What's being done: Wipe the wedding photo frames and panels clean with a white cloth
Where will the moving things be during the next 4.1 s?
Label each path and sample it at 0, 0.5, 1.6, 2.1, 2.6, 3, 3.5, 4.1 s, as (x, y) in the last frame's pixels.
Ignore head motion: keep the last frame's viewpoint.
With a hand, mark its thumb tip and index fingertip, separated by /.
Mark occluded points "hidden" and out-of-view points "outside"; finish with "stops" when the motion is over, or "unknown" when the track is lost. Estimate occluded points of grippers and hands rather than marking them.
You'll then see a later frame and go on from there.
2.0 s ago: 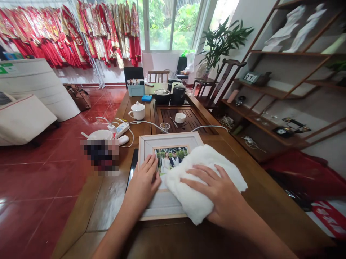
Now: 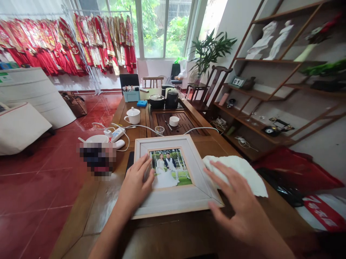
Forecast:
wedding photo frame with black back: (171, 171) (171, 172) (175, 168) (185, 167) (204, 170) (216, 171) (182, 186) (176, 184)
left hand: (152, 172)/(154, 160) (142, 169)/(133, 155) (145, 166)/(137, 153) (162, 230)/(125, 169) (153, 183)/(151, 164) (157, 183)/(149, 165) (144, 188)/(140, 176) (144, 182)/(140, 175)
right hand: (211, 199)/(207, 171) (171, 212)/(166, 187) (173, 213)/(168, 191) (205, 196)/(193, 196) unknown

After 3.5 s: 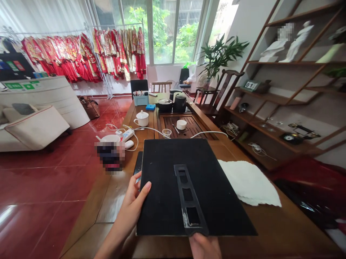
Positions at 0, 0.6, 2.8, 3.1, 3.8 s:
white cloth: (249, 183) (249, 183) (249, 183) (236, 173) (193, 142)
wedding photo frame with black back: (187, 183) (181, 182) stops
left hand: (152, 181)/(148, 172) (151, 177)/(147, 172) (175, 187)/(171, 164) (182, 193)/(171, 164) (179, 192)/(178, 166)

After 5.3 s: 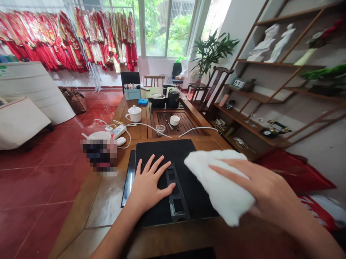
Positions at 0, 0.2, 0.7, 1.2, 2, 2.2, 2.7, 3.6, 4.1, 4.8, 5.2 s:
white cloth: (223, 181) (194, 148) (188, 148) (203, 177) (217, 187) (192, 149) (193, 157) (224, 216) (219, 197) (182, 152) (190, 169)
right hand: (233, 187)/(214, 168) (202, 154)/(190, 139) (191, 155)/(176, 147) (210, 184)/(189, 174) (228, 189)/(208, 172) (200, 158)/(188, 141) (195, 164)/(179, 153) (241, 239)/(207, 209) (228, 202)/(209, 181) (183, 160)/(167, 150) (189, 181)/(171, 168)

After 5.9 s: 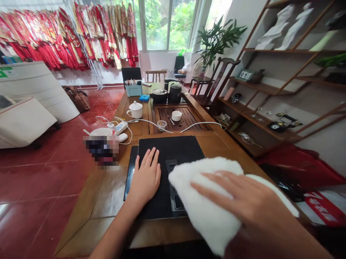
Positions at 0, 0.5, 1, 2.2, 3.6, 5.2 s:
white cloth: (216, 200) (184, 142) (187, 158) (194, 140) (217, 184) hidden
right hand: (222, 201)/(193, 186) (184, 148)/(171, 136) (184, 166)/(172, 158) (195, 147)/(182, 135) (230, 186)/(205, 173) unknown

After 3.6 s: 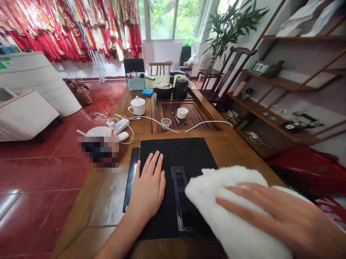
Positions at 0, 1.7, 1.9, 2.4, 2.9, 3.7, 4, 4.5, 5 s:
white cloth: (238, 209) hidden (217, 171) (202, 165) (224, 221) (207, 149) (210, 156) (222, 187) (246, 211)

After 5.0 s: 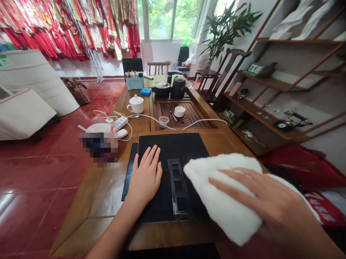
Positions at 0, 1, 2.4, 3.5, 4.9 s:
white cloth: (232, 194) (203, 154) (200, 147) (211, 154) (229, 206)
right hand: (238, 201)/(213, 181) (203, 162)/(187, 153) (200, 155)/(184, 143) (215, 161)/(204, 144) (232, 212)/(207, 198)

